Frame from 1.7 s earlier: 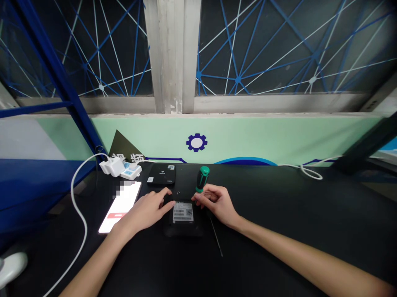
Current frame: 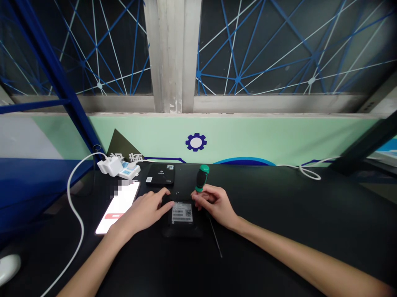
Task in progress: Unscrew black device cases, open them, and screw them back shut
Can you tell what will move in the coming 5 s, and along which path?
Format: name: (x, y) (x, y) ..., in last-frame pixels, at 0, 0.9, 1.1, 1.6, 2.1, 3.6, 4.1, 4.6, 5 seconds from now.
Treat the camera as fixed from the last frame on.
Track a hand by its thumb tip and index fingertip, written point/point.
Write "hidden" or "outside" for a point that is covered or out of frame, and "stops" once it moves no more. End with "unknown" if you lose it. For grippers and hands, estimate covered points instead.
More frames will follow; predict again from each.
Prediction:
green and black screwdriver: (200, 182) (201, 181) (204, 180) (218, 180) (221, 195) (215, 191) (219, 190) (216, 203) (213, 207)
black case cover with white label: (182, 217) (182, 217) (182, 217) (182, 217) (183, 218) (183, 218) (180, 226) (181, 223) (181, 221)
black case shell: (182, 234) (182, 235) (182, 235) (182, 234) (182, 235) (182, 235) (175, 244) (184, 241) (183, 238)
left hand: (173, 201)/(171, 197) (173, 201)/(169, 198) (173, 202)/(169, 198) (173, 202)/(169, 198) (173, 202)/(169, 198) (176, 212)/(163, 204) (171, 212)/(170, 203) (174, 202)/(180, 196) (177, 202)/(174, 199)
right hand: (192, 197)/(194, 200) (197, 193)/(193, 195) (198, 191)/(196, 194) (205, 185)/(203, 190) (212, 185)/(200, 197) (204, 180)/(203, 189) (220, 164)/(215, 171) (207, 182)/(204, 188) (202, 183)/(203, 189)

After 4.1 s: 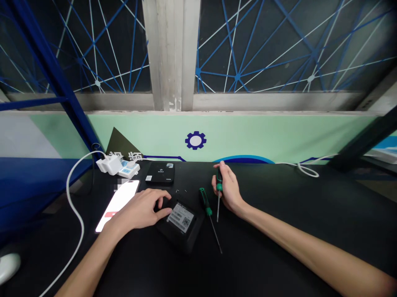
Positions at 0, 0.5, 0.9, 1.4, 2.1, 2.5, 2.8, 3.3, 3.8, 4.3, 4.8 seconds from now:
green and black screwdriver: (219, 188) (215, 201) (213, 204) (213, 205) (203, 178) (206, 173) (207, 172) (207, 172) (207, 172) (207, 173) (203, 169)
black case shell: (175, 241) (184, 238) (183, 236) stops
left hand: (171, 209)/(170, 201) (174, 200)/(180, 194) (177, 200)/(174, 197) (178, 200)/(176, 196) (178, 199)/(174, 198) stops
right hand: (220, 162)/(215, 169) (207, 180)/(204, 186) (202, 181)/(203, 187) (209, 219)/(200, 187) (202, 181)/(204, 165) (206, 171)/(212, 161) (206, 170)/(209, 166) (205, 171)/(207, 167) (206, 172)/(208, 165) (206, 172)/(207, 164) (199, 170)/(201, 159)

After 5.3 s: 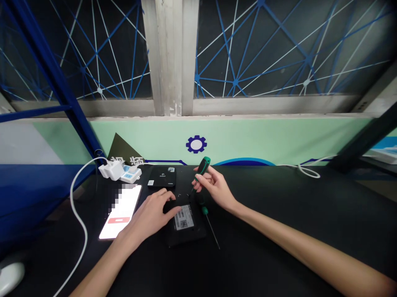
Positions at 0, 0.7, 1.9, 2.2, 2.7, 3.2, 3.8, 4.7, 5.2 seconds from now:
green and black screwdriver: (200, 172) (199, 176) (202, 175) (201, 175) (197, 173) (196, 175) (196, 176) (196, 177) (215, 172)
left hand: (180, 206)/(175, 204) (179, 206)/(180, 202) (175, 202)/(177, 203) (177, 201)/(178, 201) (180, 211)/(179, 200) (180, 211)/(180, 201) (178, 209)/(179, 197) (178, 208)/(178, 199) (178, 207)/(177, 201)
right hand: (196, 176)/(194, 171) (194, 184)/(194, 180) (196, 182)/(196, 180) (195, 184)/(194, 180) (193, 181)/(193, 179) (192, 181)/(191, 179) (191, 180)/(191, 181) (191, 183)/(191, 182) (207, 173)/(205, 167)

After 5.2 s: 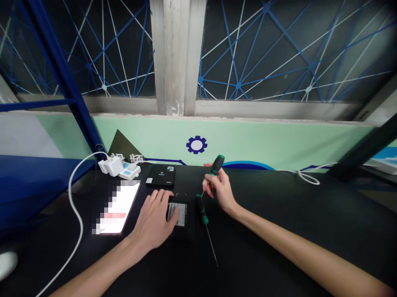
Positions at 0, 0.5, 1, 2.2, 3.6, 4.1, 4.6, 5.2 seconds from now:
green and black screwdriver: (214, 172) (215, 196) (214, 209) (216, 221) stops
black case cover with white label: (177, 219) (177, 219) (177, 219) (177, 219) (194, 195) (202, 191) stops
black case shell: (177, 237) (177, 237) (177, 237) (177, 237) (179, 229) stops
left hand: (175, 205)/(174, 199) (177, 204)/(176, 197) (173, 201)/(169, 196) (171, 200)/(169, 198) (168, 223)/(165, 200) (169, 231)/(164, 201) (170, 230)/(163, 200) (170, 229)/(162, 196)
right hand: (205, 172)/(204, 167) (207, 182)/(206, 177) (206, 195)/(205, 191) (200, 205)/(198, 193) (201, 211)/(211, 195) (203, 201)/(218, 192) (204, 202)/(215, 187) (200, 199)/(214, 187)

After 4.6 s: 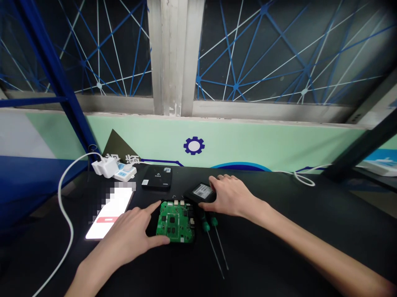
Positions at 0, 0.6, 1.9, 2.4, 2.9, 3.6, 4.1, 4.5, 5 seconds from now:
black case shell: (176, 232) (176, 232) (175, 233) (174, 232) (174, 231) (172, 223) stops
green circuit board: (176, 222) (176, 222) (176, 222) (175, 222) (175, 221) (185, 210) (198, 204) (196, 207) (183, 216)
left hand: (165, 234)/(159, 203) (166, 234)/(159, 199) (165, 239)/(159, 200) (165, 240)/(159, 201) (165, 240)/(160, 201) (166, 238)/(158, 201) (165, 239)/(158, 201) (155, 216)/(157, 200) (153, 217)/(158, 199)
right hand: (201, 204)/(212, 189) (197, 202)/(212, 189) (189, 213)/(189, 209) (190, 211)/(186, 208) (188, 213)/(190, 213) (191, 209)/(194, 210) (199, 202)/(201, 204) (196, 206)/(199, 208) (191, 214)/(191, 213)

